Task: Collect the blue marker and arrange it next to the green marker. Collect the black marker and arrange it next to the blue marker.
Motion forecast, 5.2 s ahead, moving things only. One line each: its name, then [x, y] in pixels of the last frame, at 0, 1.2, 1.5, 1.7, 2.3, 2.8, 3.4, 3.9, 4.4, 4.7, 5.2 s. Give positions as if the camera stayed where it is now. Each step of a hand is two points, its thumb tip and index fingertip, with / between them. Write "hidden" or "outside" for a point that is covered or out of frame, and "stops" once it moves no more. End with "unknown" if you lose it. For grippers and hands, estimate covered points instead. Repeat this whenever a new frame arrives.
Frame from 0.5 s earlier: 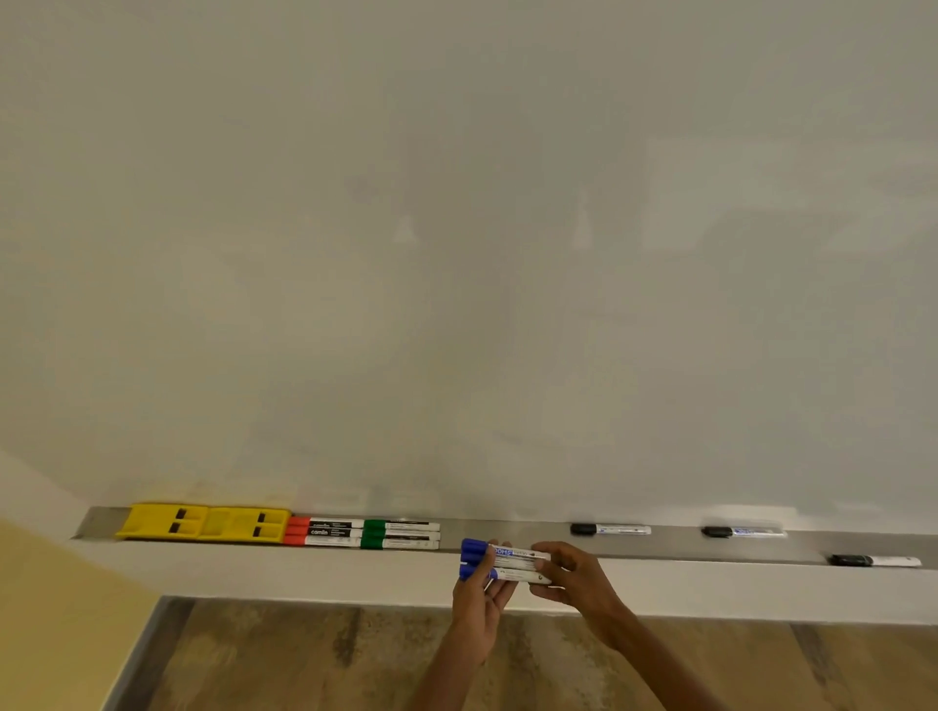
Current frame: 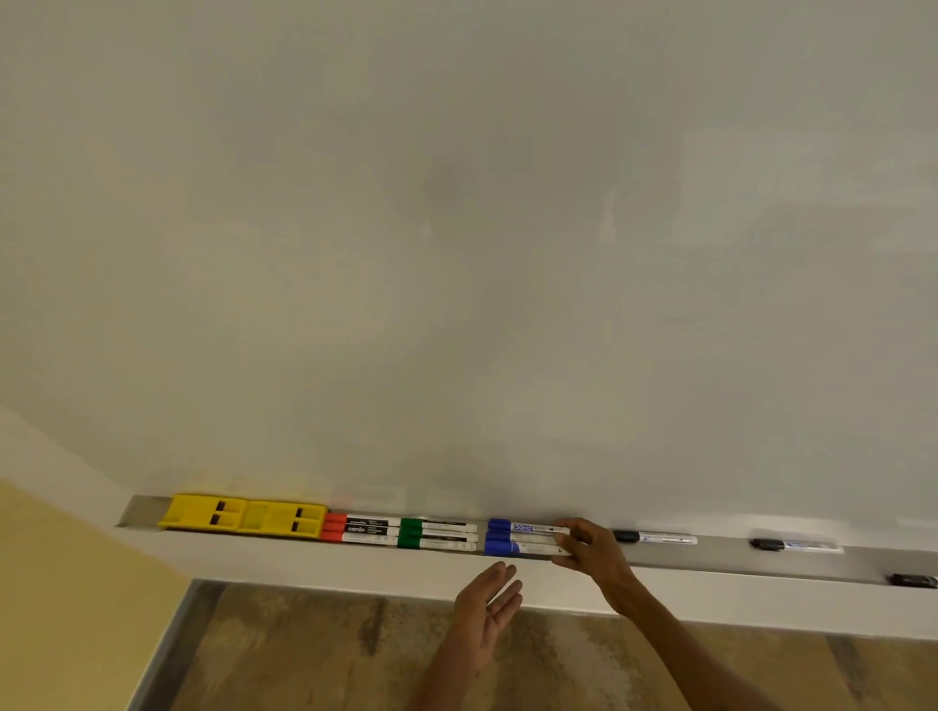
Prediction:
black-capped marker: [655, 538] [655, 538] [655, 538] [655, 538] [655, 538] [654, 540] [649, 569] [664, 607] [672, 617] [684, 611] [693, 604]
black-capped marker: [796, 545] [796, 545] [796, 545] [796, 545] [796, 545] [796, 545] [796, 545] [796, 545] [796, 557] [745, 559] [697, 593]
left hand: [505, 573]/[503, 570] [498, 563]/[503, 564] [496, 559]/[499, 557] [494, 559]/[495, 558] [500, 570]/[501, 570] [573, 594]/[572, 596] [652, 580]/[652, 579] [677, 596]/[679, 593] [685, 609]/[686, 602] [697, 597]/[695, 587] [710, 588]/[712, 583]
right hand: [560, 541]/[555, 531] [554, 544]/[560, 528] [549, 547]/[555, 528] [558, 546]/[559, 533] [556, 541]/[553, 542] [691, 557]/[668, 527] [682, 583]/[666, 566] [831, 569]/[811, 541] [815, 562]/[800, 536] [766, 578]/[750, 550] [734, 597]/[714, 579]

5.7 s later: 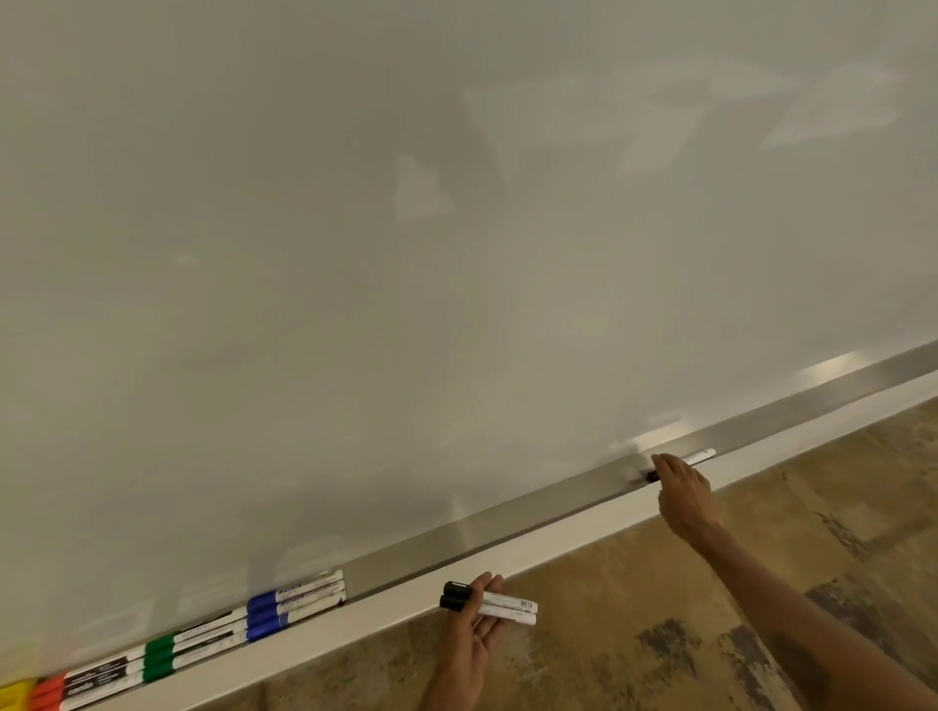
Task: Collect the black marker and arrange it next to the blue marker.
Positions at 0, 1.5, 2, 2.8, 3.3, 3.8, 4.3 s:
black-capped marker: [488, 610] [421, 614] [385, 609] [389, 581] [384, 581] stops
black-capped marker: [491, 598] [426, 598] [389, 593] [391, 570] [384, 567] [383, 569] [378, 573]
black-capped marker: [680, 465] [435, 583] [401, 574] [399, 554] [391, 551] [386, 554] [377, 561]
left hand: [483, 598]/[496, 590] [415, 598]/[424, 586] [374, 594]/[383, 579] [385, 576]/[397, 574] [375, 600]/[390, 598] [362, 625]/[376, 619] [344, 643]/[356, 634]
right hand: [675, 490]/[658, 458] [418, 595]/[402, 581] [435, 565]/[431, 553] [427, 556]/[420, 549] [413, 550]/[413, 543] [413, 552]/[420, 542] [410, 563]/[410, 563]

